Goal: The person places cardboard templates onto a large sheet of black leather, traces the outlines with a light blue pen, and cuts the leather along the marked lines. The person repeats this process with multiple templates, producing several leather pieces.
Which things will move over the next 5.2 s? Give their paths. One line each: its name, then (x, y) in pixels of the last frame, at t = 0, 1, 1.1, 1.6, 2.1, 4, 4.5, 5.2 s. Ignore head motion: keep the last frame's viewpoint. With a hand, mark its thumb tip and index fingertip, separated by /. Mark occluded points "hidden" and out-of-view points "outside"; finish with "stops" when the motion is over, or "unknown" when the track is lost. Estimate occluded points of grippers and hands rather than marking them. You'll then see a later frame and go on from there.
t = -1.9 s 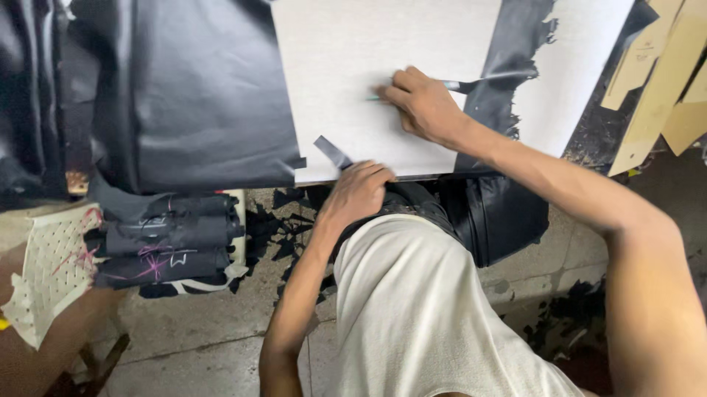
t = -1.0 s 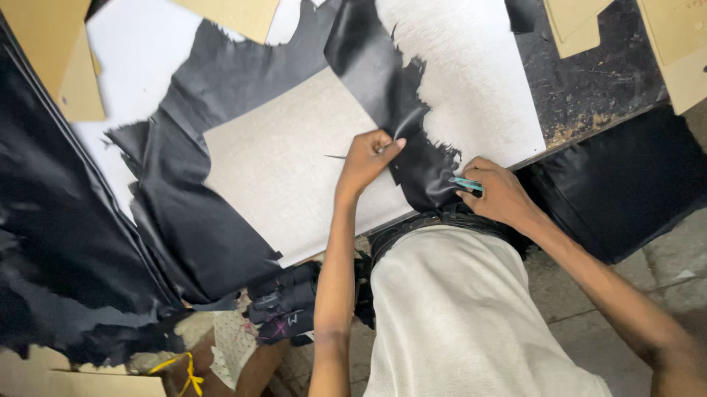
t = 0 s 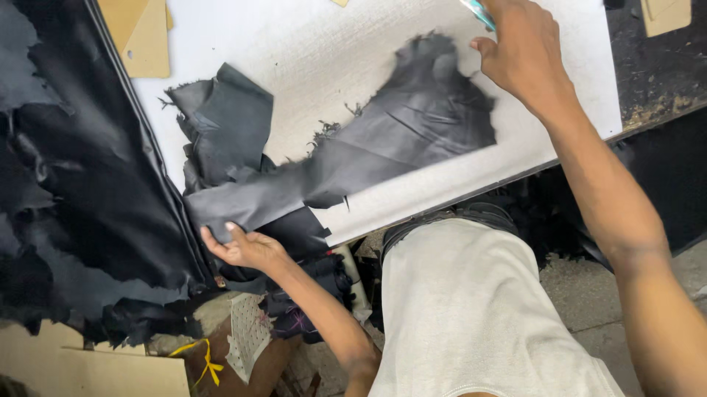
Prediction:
large black leather sheet: (260, 193) (276, 191) (269, 192) (272, 198) (262, 195) stops
light blue pen-shaped knife: (478, 13) (525, 94) (521, 89) (533, 85) (527, 88) hidden hidden outside
wide cardboard collar template: hidden hidden hidden hidden hidden (590, 102) (590, 102) (537, 46)
left hand: (230, 222)/(205, 226) (275, 216)/(263, 216) (274, 210)/(259, 214) (497, 103)/(485, 65) (400, 95)/(385, 65) (354, 164)/(328, 147) (358, 166)/(336, 148) (348, 177)/(327, 161)
right hand: (487, 45)/(484, 30) (505, 94)/(513, 92) (499, 89)/(505, 92) (516, 74)/(503, 76) (514, 84)/(500, 88) unknown

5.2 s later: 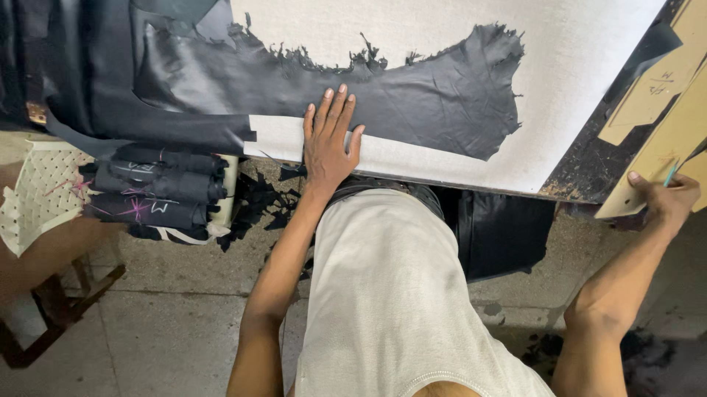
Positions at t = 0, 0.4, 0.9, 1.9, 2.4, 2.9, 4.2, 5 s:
light blue pen-shaped knife: (671, 174) (670, 174) (622, 199) (512, 161) (509, 160) (414, 83) (480, 134) (488, 160)
wide cardboard collar template: (666, 132) (678, 145) (669, 114) (468, 102) (460, 100) (428, 90) (424, 113) (424, 113)
left hand: (361, 126)/(351, 94) (368, 128)/(360, 97) (367, 132)/(362, 107) (369, 128)/(370, 117) (366, 127)/(368, 116) (402, 161)/(408, 107) (391, 142)/(418, 95) (399, 150)/(425, 101)
right hand: (627, 170)/(653, 170) (635, 173)/(670, 174) (639, 175)/(634, 180) (484, 152)/(500, 142) (492, 151)/(502, 142) (428, 97)/(423, 73) (478, 133)/(487, 119) (489, 186)/(490, 177)

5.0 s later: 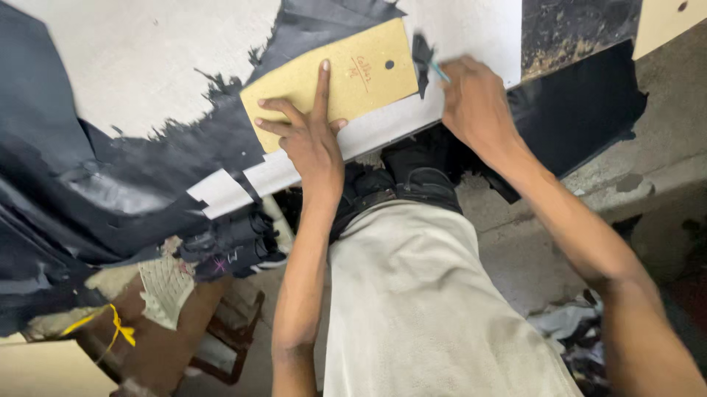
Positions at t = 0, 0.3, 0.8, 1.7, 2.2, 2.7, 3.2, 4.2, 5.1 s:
large black leather sheet: (144, 171) (144, 171) (144, 171) (144, 171) (144, 171) (144, 171) (144, 171) (187, 150) (149, 154)
light blue pen-shaped knife: (440, 73) (402, 174) (254, 108) (286, 144) (481, 49) (536, 68) outside (530, 28) (474, 36)
wide cardboard collar template: (331, 84) (331, 84) (331, 84) (331, 84) (331, 84) (355, 80) outside hidden hidden
left hand: (344, 122)/(321, 66) (326, 101)/(319, 76) (316, 66)/(322, 44) (323, 57)/(304, 43) (311, 77)/(288, 35) (357, 102)/(327, 54) outside (286, 171)/(271, 168) (204, 139)/(176, 137)
right hand: (457, 104)/(455, 91) (412, 185)/(404, 171) (251, 106)/(249, 84) (295, 160)/(283, 140) (500, 51)/(486, 41) (536, 60)/(532, 54) outside (519, 49)/(539, 36) (447, 47)/(463, 56)

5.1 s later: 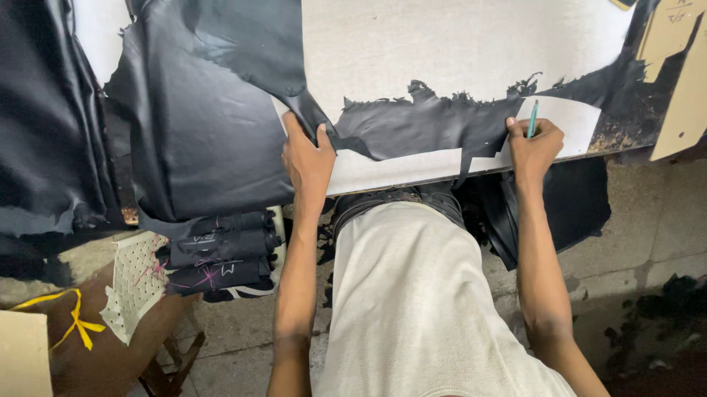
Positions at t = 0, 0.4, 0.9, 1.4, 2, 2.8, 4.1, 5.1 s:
large black leather sheet: (265, 121) (251, 126) (236, 131) (225, 144) (266, 110) stops
light blue pen-shaped knife: (532, 119) (516, 115) (513, 110) (513, 113) (618, 84) (658, 35) outside outside
left hand: (324, 123)/(298, 115) (278, 172)/(270, 158) (368, 140)/(360, 110) (439, 144)/(425, 107) (680, 329)/(695, 355) outside outside outside
right hand: (511, 121)/(519, 131) (502, 115)/(509, 125) (503, 102)/(509, 119) (510, 102)/(517, 108) (615, 68)/(608, 77) (619, 39)/(677, 32) outside outside

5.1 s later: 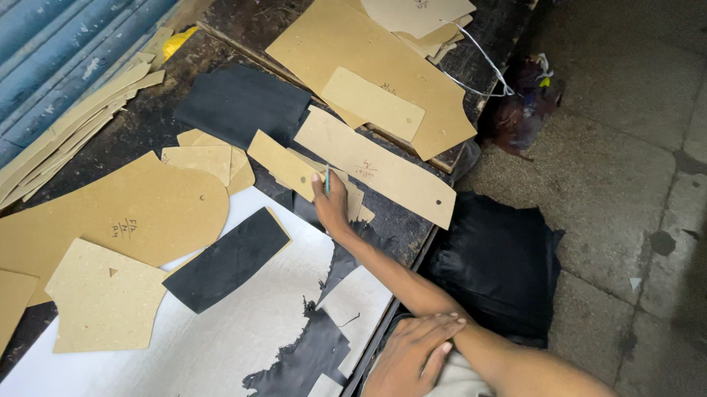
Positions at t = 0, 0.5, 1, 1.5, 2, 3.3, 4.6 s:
light blue pen-shaped knife: (327, 182) (367, 288) (304, 317) (275, 361) (275, 330) (307, 349) (239, 342)
narrow rectangular cardboard template: (284, 164) (321, 254) (250, 293) (218, 359) hidden outside (227, 358)
left hand: (444, 349)/(459, 329) outside outside outside outside outside (283, 371)/(249, 359)
right hand: (313, 178)/(317, 183) (350, 272)/(351, 273) (283, 303)/(291, 309) (247, 347)/(256, 350) (245, 316)/(251, 321) (299, 357)/(298, 348) (255, 341)/(233, 336)

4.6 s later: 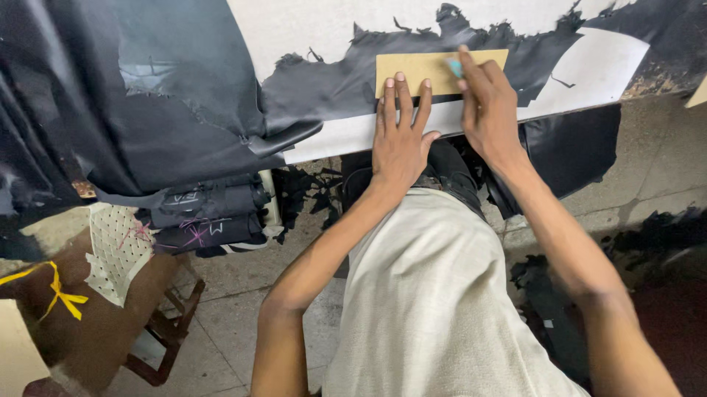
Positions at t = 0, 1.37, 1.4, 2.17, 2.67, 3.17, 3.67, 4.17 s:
light blue pen-shaped knife: (455, 68) (490, 100) (486, 98) (453, 154) (403, 98) (399, 137) (506, 114) (505, 115)
narrow rectangular cardboard template: (440, 73) (475, 91) (475, 91) (475, 91) (475, 91) (475, 91) (459, 81) (461, 88)
left hand: (437, 138)/(423, 90) (437, 153)/(458, 93) (436, 153)/(458, 92) (412, 79)/(466, 78) (422, 84)/(458, 76) (428, 76)/(455, 66) (381, 107)/(394, 84) (378, 114)/(387, 95)
right hand: (472, 89)/(465, 56) (488, 99)/(495, 78) (486, 98)/(494, 78) (448, 152)/(451, 133) (400, 90)/(404, 68) (401, 150)/(402, 134) (478, 104)/(489, 93) (478, 105)/(488, 95)

